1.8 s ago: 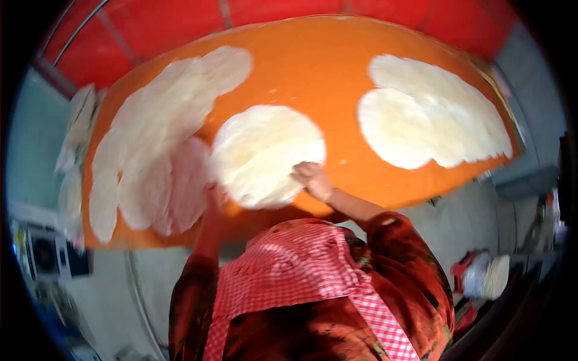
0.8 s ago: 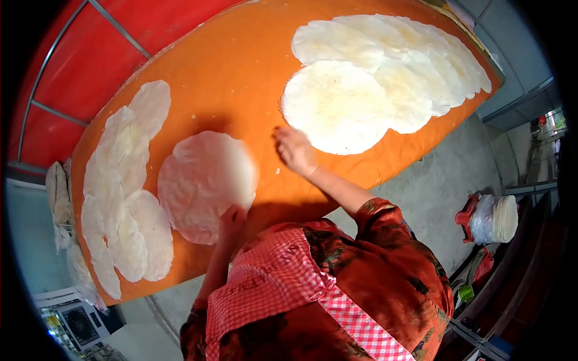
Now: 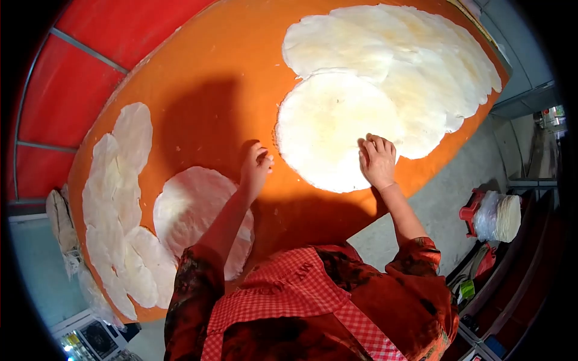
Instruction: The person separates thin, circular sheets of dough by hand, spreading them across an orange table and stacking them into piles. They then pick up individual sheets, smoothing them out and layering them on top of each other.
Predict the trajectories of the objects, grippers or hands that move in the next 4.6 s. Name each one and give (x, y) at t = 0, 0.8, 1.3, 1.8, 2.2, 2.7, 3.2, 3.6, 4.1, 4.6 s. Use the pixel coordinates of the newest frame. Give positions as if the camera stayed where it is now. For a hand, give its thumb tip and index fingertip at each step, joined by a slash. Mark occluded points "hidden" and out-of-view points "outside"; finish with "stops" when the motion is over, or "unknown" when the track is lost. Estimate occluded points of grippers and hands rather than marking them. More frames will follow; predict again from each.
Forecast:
left hand: (268, 155)/(263, 145) (273, 136)/(273, 143) (273, 133)/(272, 137) (270, 122)/(271, 126) (274, 107)/(270, 106) (289, 161)/(288, 151) (294, 168)/(291, 155) (293, 167)/(289, 155) (278, 195)/(276, 181) (203, 287)/(200, 285)
right hand: (365, 152)/(366, 143) (295, 155)/(294, 145) (296, 154)/(294, 146) (296, 154)/(294, 146) (295, 154)/(293, 147) (298, 145)/(297, 143) (296, 77)/(293, 73) (297, 79)/(293, 71) (265, 101)/(262, 100) (210, 245)/(196, 236)

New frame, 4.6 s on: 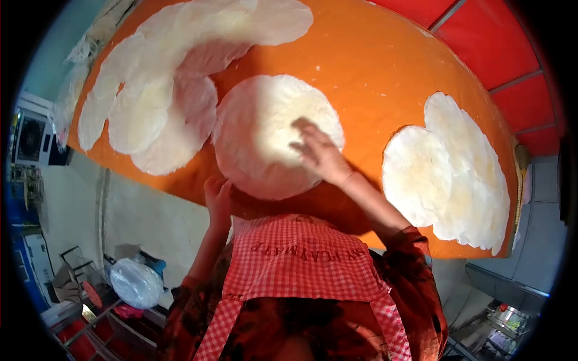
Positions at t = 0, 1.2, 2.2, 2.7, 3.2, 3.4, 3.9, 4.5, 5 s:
round dough sheet stack: (277, 135) (408, 84) (406, 96) stops
thin round dough sheet: (221, 16) (221, 16) (217, 16) (274, 23) (266, 19) (271, 44) (282, 129) stops
thin round dough sheet: (282, 20) (282, 20) (282, 20) (282, 20) (255, 19) (256, 43) (275, 131) stops
left hand: (228, 181)/(221, 176) (241, 160)/(239, 156) (239, 163)/(238, 161) (239, 164)/(235, 165) (238, 163)/(236, 162) (238, 160)/(236, 158) (224, 157)/(235, 153) (231, 160)/(238, 157) (232, 161)/(238, 158)
right hand: (303, 155)/(302, 136) (437, 120)/(435, 119) (232, 12)/(234, 14) (304, 30)/(307, 30) (299, 19)/(299, 18) (303, 61)/(304, 56) (310, 184)/(308, 191) (262, 174)/(263, 160) (255, 175)/(256, 161)

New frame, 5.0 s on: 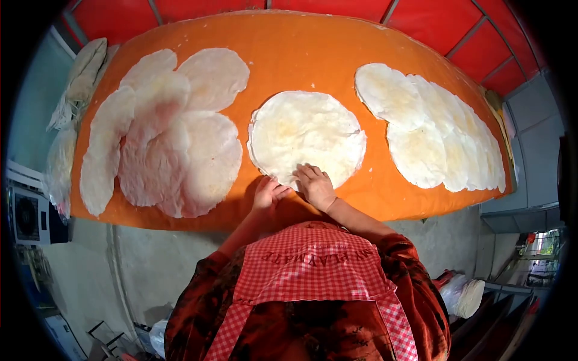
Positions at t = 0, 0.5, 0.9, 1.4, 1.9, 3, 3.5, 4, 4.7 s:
thin round dough sheet: (307, 138) (309, 138) (338, 90) (373, 149) (372, 150) (379, 143) stops
thin round dough sheet: (304, 141) (307, 141) (340, 94) (372, 151) (372, 152) hidden hidden hidden hidden
thin round dough sheet: (157, 108) (157, 108) (157, 108) (157, 108) (157, 108) (157, 108) (154, 108) (147, 80) (201, 77)
left hand: (275, 178)/(278, 175) (272, 178)/(278, 175) (272, 184)/(270, 175) (272, 195)/(270, 191) (276, 196)/(275, 191) (172, 211)/(171, 213) (141, 206)/(139, 205) stops
right hand: (300, 184)/(297, 172) (299, 190)/(296, 173) (370, 91)/(367, 92) (405, 174)/(405, 173) (405, 174)/(407, 176) (225, 147)/(225, 143) (153, 134)/(143, 129) (159, 55)/(154, 55) (191, 91)/(187, 83)

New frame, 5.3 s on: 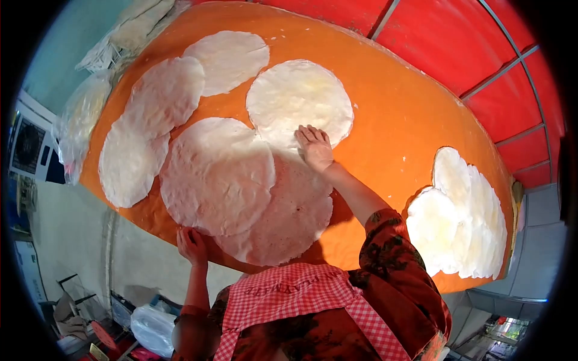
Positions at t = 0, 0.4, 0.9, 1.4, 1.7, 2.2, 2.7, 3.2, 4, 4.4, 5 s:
thin round dough sheet: (300, 104) (300, 105) (302, 104) (325, 59) (422, 113) (419, 154) stops
thin round dough sheet: (300, 107) (300, 107) (304, 106) (327, 61) (422, 116) hidden hidden hidden hidden hidden hidden
thin round dough sheet: (218, 176) (218, 176) (218, 176) (218, 176) (218, 176) (218, 176) (215, 178) (216, 179) (271, 202) stops
thin round dough sheet: (284, 212) (284, 212) (284, 212) (284, 212) (284, 212) (284, 212) (284, 212) (284, 212) (263, 209) (260, 206) (262, 205)
left hand: (192, 231)/(190, 229) (193, 231)/(191, 230) (193, 230)/(190, 228) (191, 230)/(190, 229) (194, 229)/(192, 229) (195, 231)/(193, 231) (220, 253)/(218, 249) (227, 252)/(230, 248) stops
right hand: (301, 149)/(299, 130) (330, 146)/(322, 130) (328, 145)/(320, 129) (371, 89)/(368, 90) (446, 147)/(442, 148) (390, 210)/(395, 201) (266, 189)/(272, 189) (262, 188)/(274, 186) (336, 209)/(342, 207) (261, 257)/(256, 240) (244, 254)/(238, 238)

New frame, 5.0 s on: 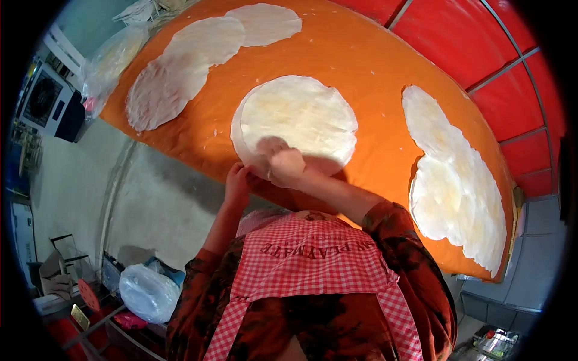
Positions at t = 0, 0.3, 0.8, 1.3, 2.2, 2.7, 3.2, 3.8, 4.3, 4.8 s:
thin round dough sheet: (299, 125) (324, 68) (288, 118) (287, 121) (287, 127) (294, 131) (293, 130) (297, 128) (365, 93) (395, 169)
thin round dough sheet: (287, 135) (291, 133) (288, 145) (293, 134) (291, 136) (291, 136) (290, 136) (291, 134) (351, 95) (392, 174)
left hand: (249, 166)/(252, 164) (248, 165)/(251, 165) (250, 165)/(252, 163) (252, 168)/(253, 163) (252, 166)/(254, 163) (251, 167)/(252, 164) (247, 160)/(254, 159) (258, 163)/(261, 165) (233, 135)/(237, 134) (227, 142)/(225, 141)
right hand: (270, 164)/(266, 149) (325, 33)/(319, 29) (342, 143)/(335, 132) (265, 164)/(265, 145) (304, 171)/(297, 158) (320, 172)/(313, 161) (320, 171)/(312, 161) (304, 183)/(297, 162) (434, 110)/(428, 109) (418, 215)/(422, 217)

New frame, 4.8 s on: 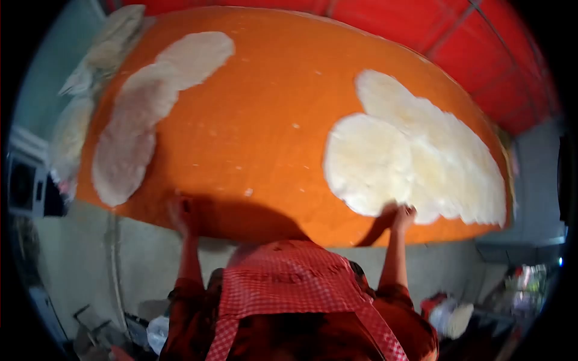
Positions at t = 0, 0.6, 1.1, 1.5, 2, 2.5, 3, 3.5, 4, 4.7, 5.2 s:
thin round dough sheet: (368, 164) (360, 154) stops
thin round dough sheet: (147, 95) (147, 95) (147, 95) (142, 101) (139, 25) (183, 58) (175, 58) (178, 54) (269, 16) (344, 73) (302, 74)
thin round dough sheet: (196, 59) (196, 59) (196, 59) (196, 59) (196, 59) (196, 59) (196, 59) (192, 60) (282, 25) (346, 80) hidden
left hand: (190, 201)/(187, 201) (189, 200)/(186, 201) (153, 183)/(151, 181) (152, 182)/(150, 181) (156, 182)/(153, 180) stops
right hand: (403, 206)/(409, 205) (245, 162)/(244, 160) (132, 135)/(128, 125) (145, 117)/(141, 111) (145, 15)/(141, 15) (190, 81)/(187, 76) (178, 87)/(177, 82) (180, 78)/(180, 75) (313, 26)/(314, 29) (381, 77)/(381, 76) (231, 125)/(231, 125)

